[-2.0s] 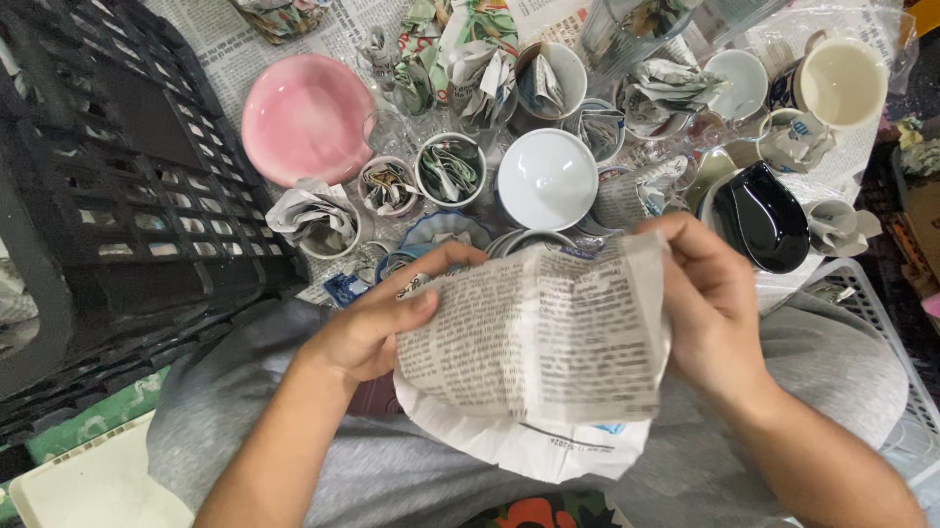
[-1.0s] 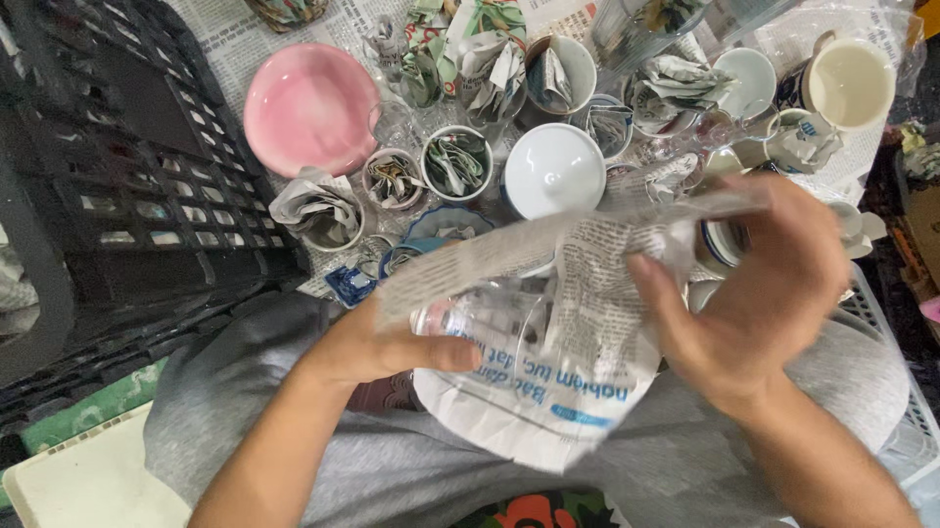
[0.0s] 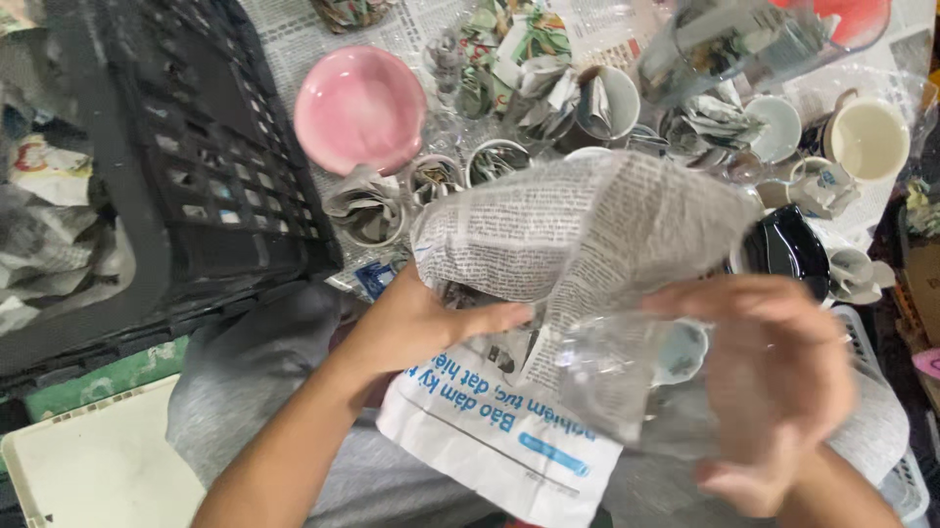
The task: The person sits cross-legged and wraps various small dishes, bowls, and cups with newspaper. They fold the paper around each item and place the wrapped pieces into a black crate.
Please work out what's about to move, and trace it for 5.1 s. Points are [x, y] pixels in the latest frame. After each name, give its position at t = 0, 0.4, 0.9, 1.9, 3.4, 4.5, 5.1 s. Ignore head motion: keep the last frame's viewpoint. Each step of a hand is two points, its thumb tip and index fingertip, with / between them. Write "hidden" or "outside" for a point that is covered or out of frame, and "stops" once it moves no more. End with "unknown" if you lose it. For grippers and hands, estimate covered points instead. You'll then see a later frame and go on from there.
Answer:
newspaper sheet with blue headline: [551, 315] [460, 393] [433, 390] [414, 386] [548, 450] [498, 463] [551, 413]
clear drinking glass: [624, 374] [461, 24] [342, 55] [349, 85] stops
left hand: [521, 317]/[518, 238] [409, 342]/[492, 330] [396, 338]/[460, 344] [414, 307]/[453, 294] [556, 477]/[540, 420] [540, 464]/[538, 448] [528, 377]/[540, 346]
right hand: [714, 452]/[751, 300] [548, 62]/outside [348, 89]/outside unknown

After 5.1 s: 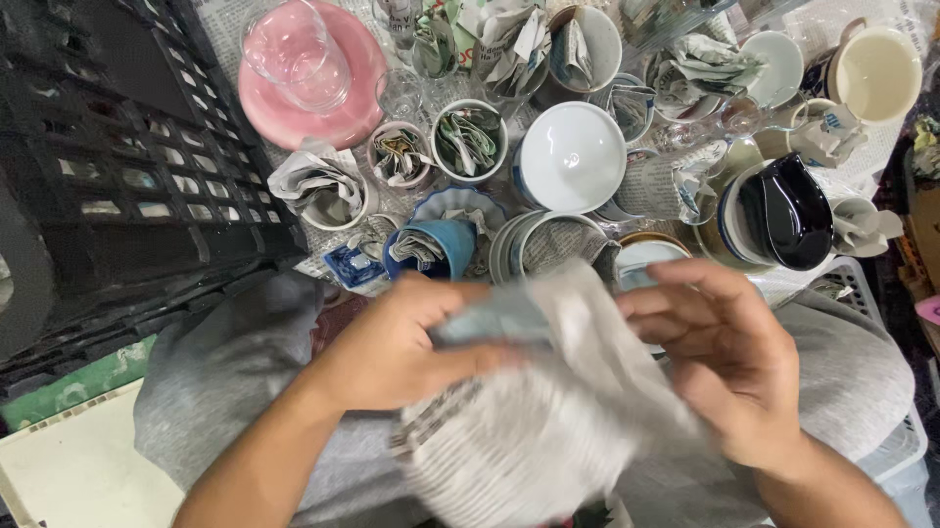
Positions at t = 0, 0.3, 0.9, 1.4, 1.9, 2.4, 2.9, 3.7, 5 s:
newspaper sheet with blue headline: [536, 403] [536, 294] [575, 418] [568, 431] [537, 369] [528, 427] [553, 401] [525, 308] [277, 29]
left hand: [511, 368]/[523, 332] [484, 277]/[481, 257] [438, 374]/[511, 383] [503, 425]/[544, 439] [504, 444]/[556, 368] [512, 420]/[520, 409] [520, 430]/[554, 354] [514, 316]/[509, 258] [485, 294]/[496, 251]
right hand: [664, 369]/[665, 269] [654, 410]/[690, 242] [672, 362]/[649, 370] [612, 380]/[595, 358] [543, 469]/[548, 410] [564, 434]/[542, 357] [621, 384]/[590, 379] [582, 336]/[575, 279] unknown

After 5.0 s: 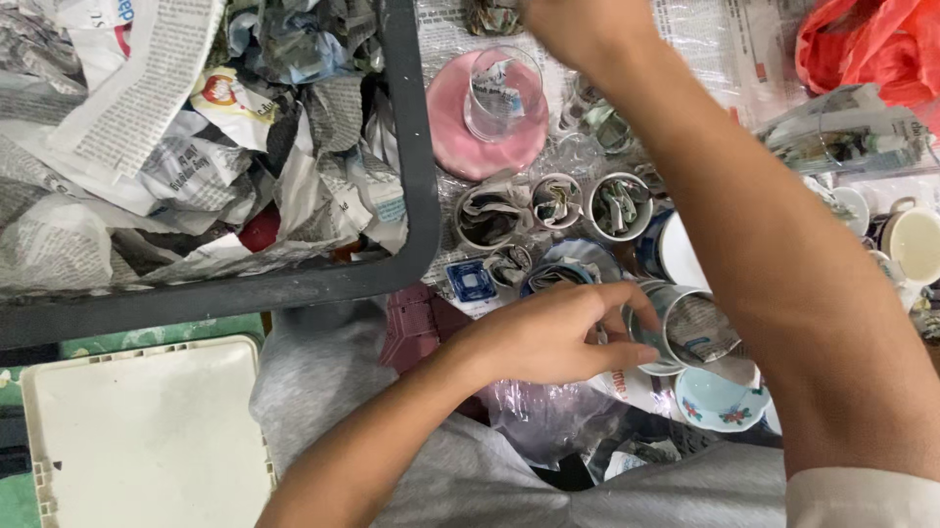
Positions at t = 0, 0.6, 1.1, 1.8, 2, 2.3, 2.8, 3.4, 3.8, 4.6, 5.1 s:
crumpled newspaper with red and blue lettering: hidden hidden hidden [635, 301] [648, 316] [652, 335] [654, 344] [663, 400] [667, 363] [656, 353] [664, 344]
left hand: [648, 364]/[647, 328] [653, 355]/[648, 319] [633, 271]/[645, 249] [586, 332]/[630, 230] [628, 375]/[659, 261] [636, 371]/[670, 271] [634, 370]/[653, 282] [619, 411]/[609, 371] [633, 368]/[645, 355] [627, 343]/[626, 321] [612, 332]/[634, 315]

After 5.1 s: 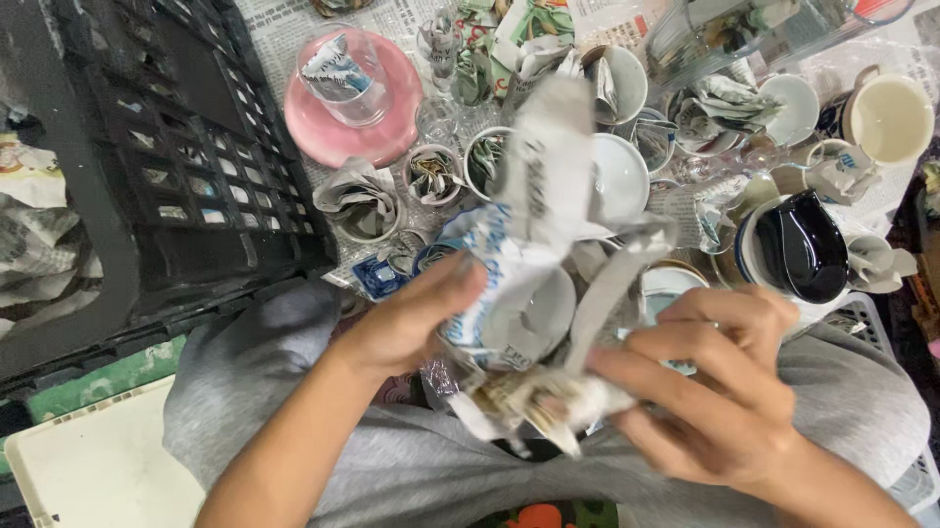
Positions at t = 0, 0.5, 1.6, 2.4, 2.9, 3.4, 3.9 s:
crumpled newspaper with red and blue lettering: [536, 271] [473, 257] [526, 289] [520, 344] [527, 316] [518, 296] [494, 251]
tan cup with white interior: [521, 311] [473, 279] hidden [593, 211] outside outside outside
left hand: [473, 273]/[525, 247] [380, 201]/[463, 197] [473, 247]/[532, 256] [484, 235]/[513, 221] [489, 262]/[513, 244] [476, 242]/[507, 216] [433, 188]/[473, 168]
right hand: [612, 396]/[596, 352] [583, 387]/[570, 360] [574, 405]/[579, 375] [634, 280]/[615, 269] outside outside outside

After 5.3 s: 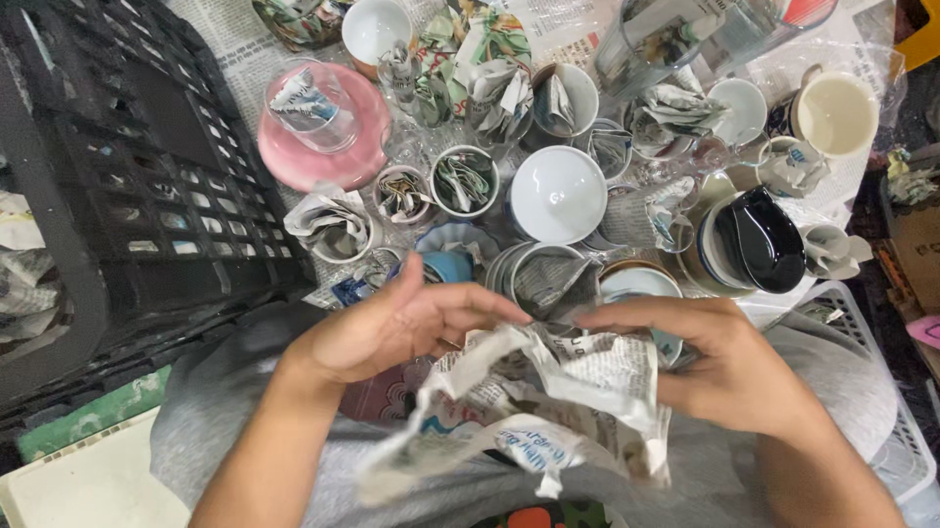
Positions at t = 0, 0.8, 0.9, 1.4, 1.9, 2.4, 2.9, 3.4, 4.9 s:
crumpled newspaper with red and blue lettering: [529, 403] [492, 440] [491, 425] [528, 396] [545, 421] [546, 432] [556, 404] [563, 329] [564, 317]
left hand: [422, 287]/[524, 304] [505, 379]/[526, 332] [488, 350]/[504, 310] [477, 348]/[489, 281] [450, 393]/[496, 335] outside/[475, 425] [492, 406]/[549, 364] [493, 360]/[530, 304] [530, 384]/[507, 354]
right hand: [618, 377]/[593, 316] [667, 509]/[665, 355] [644, 524]/[667, 370] [615, 449]/[614, 289] [620, 375]/[617, 331] [634, 379]/[605, 386] [654, 362]/[677, 227] [621, 367]/[615, 320] [598, 403]/[609, 341]

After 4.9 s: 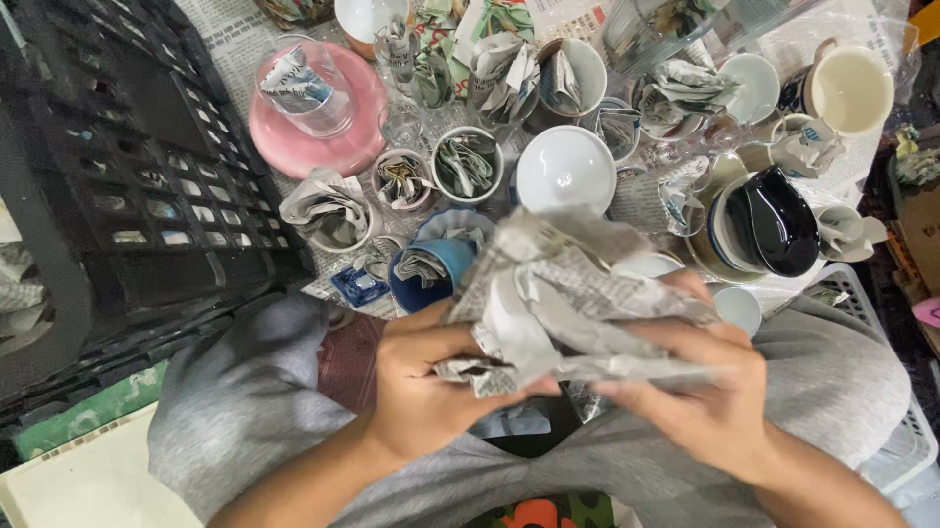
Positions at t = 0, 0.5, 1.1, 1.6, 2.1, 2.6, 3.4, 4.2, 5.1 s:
crumpled newspaper with red and blue lettering: [573, 308] [566, 330] [574, 326] [599, 313] [554, 389] [544, 436] [503, 387] [526, 380] [535, 372]
left hand: [538, 380]/[513, 349] [522, 361]/[493, 236] [511, 328]/[502, 281] [517, 361]/[504, 283] [485, 372]/[534, 361] [519, 490]/[542, 476] [510, 357]/[537, 369] [535, 363]/[566, 376] [557, 426]/[566, 379]
right hand: [608, 395]/[620, 332] [617, 359]/[619, 317] [656, 346]/[666, 252] [636, 343]/[634, 302] [634, 364]/[599, 357] [612, 405]/[570, 412] [535, 438]/[517, 383] [557, 406]/[561, 381] [582, 397]/[573, 367]

